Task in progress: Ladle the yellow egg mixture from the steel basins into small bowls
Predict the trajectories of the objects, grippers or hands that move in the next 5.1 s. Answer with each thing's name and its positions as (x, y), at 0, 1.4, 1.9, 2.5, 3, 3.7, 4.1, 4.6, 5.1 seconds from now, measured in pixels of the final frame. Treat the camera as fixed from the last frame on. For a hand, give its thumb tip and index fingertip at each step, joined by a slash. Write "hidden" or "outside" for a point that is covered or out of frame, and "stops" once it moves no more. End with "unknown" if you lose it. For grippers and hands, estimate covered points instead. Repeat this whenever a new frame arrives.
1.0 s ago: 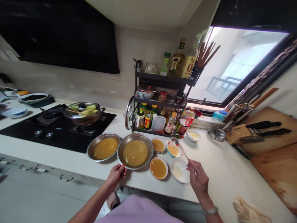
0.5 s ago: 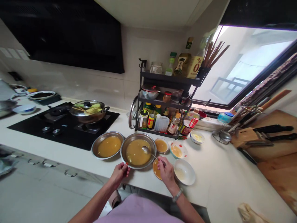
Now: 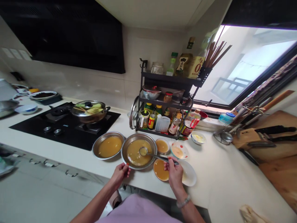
steel ladle: (157, 157) (165, 153) (151, 158) (174, 155) (193, 158) (154, 154) (155, 156) (161, 156) (184, 155)
right hand: (169, 157)/(168, 157) (176, 163)/(173, 160) (163, 157)/(161, 157) (188, 158)/(187, 158) (205, 165)/(204, 163) (163, 160)/(159, 158) (165, 157)/(164, 156) (173, 156)/(172, 157) (199, 159)/(198, 159)

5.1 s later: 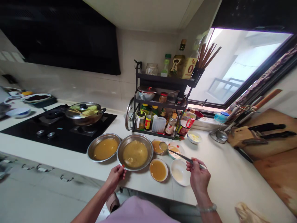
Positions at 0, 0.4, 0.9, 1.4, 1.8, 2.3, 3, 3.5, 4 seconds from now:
steel ladle: (179, 155) (188, 155) (157, 155) (150, 154) (153, 157) (172, 156) (176, 152) (150, 158) (157, 159)
right hand: (193, 158)/(193, 159) (198, 164)/(197, 161) (169, 165)/(165, 161) (157, 158)/(154, 156) (164, 157)/(163, 157) (185, 158)/(184, 158) (185, 167)/(183, 161) (159, 160)/(157, 159) (168, 159)/(168, 159)

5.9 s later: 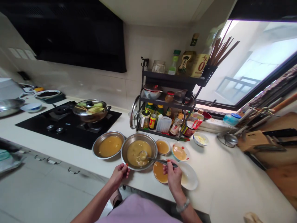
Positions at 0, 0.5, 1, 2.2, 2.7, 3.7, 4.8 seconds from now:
steel ladle: (156, 159) (178, 158) (195, 160) (154, 153) (157, 154) (179, 154) (159, 157)
left hand: (129, 163)/(128, 168) (129, 164)/(128, 168) (129, 164)/(126, 168) (126, 158)/(122, 160) stops
right hand: (168, 159)/(167, 160) (192, 162)/(192, 162) (206, 170)/(203, 166) (161, 158)/(158, 156) (170, 156)/(169, 158) (190, 169)/(186, 163) (172, 160)/(172, 161)

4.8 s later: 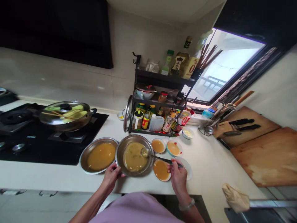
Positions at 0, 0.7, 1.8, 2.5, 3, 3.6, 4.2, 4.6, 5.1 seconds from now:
steel ladle: (160, 159) (189, 155) (156, 160) (181, 157) (188, 155) (157, 161) (162, 162) (178, 159) (190, 154)
right hand: (173, 159)/(172, 160) (200, 161)/(198, 159) (167, 160)/(166, 160) (196, 161)/(195, 161) (195, 165)/(192, 161) (165, 168)/(162, 166) (175, 163)/(174, 163) (193, 162)/(192, 162) (198, 164)/(196, 160)

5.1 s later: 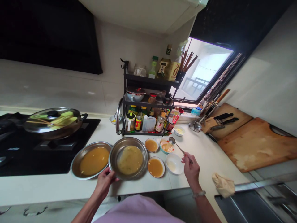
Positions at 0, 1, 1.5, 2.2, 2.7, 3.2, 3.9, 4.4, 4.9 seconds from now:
steel ladle: (179, 148) (152, 161) (163, 157) (180, 147) (151, 160) (152, 162) (174, 164) (192, 176) (163, 165)
right hand: (186, 156)/(184, 153) (164, 160)/(163, 160) (176, 157)/(175, 158) (187, 158)/(184, 154) (160, 168)/(156, 166) (165, 162)/(164, 162) (190, 167)/(188, 167) (203, 182)/(201, 181) (176, 178)/(172, 174)

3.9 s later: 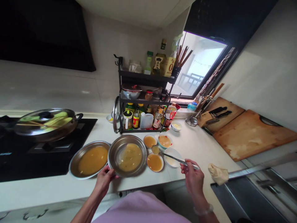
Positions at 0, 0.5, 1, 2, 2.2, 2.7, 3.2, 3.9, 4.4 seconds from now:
steel ladle: (173, 157) (189, 168) (162, 159) (156, 159) (165, 159) (189, 167) (174, 160) (144, 161) (158, 161)
right hand: (187, 160)/(186, 160) (200, 172)/(198, 172) (174, 171)/(171, 167) (170, 160)/(169, 161) (179, 161)/(178, 161) (205, 172)/(203, 173) (187, 178)/(183, 173) (157, 163)/(156, 163) (173, 162)/(172, 162)

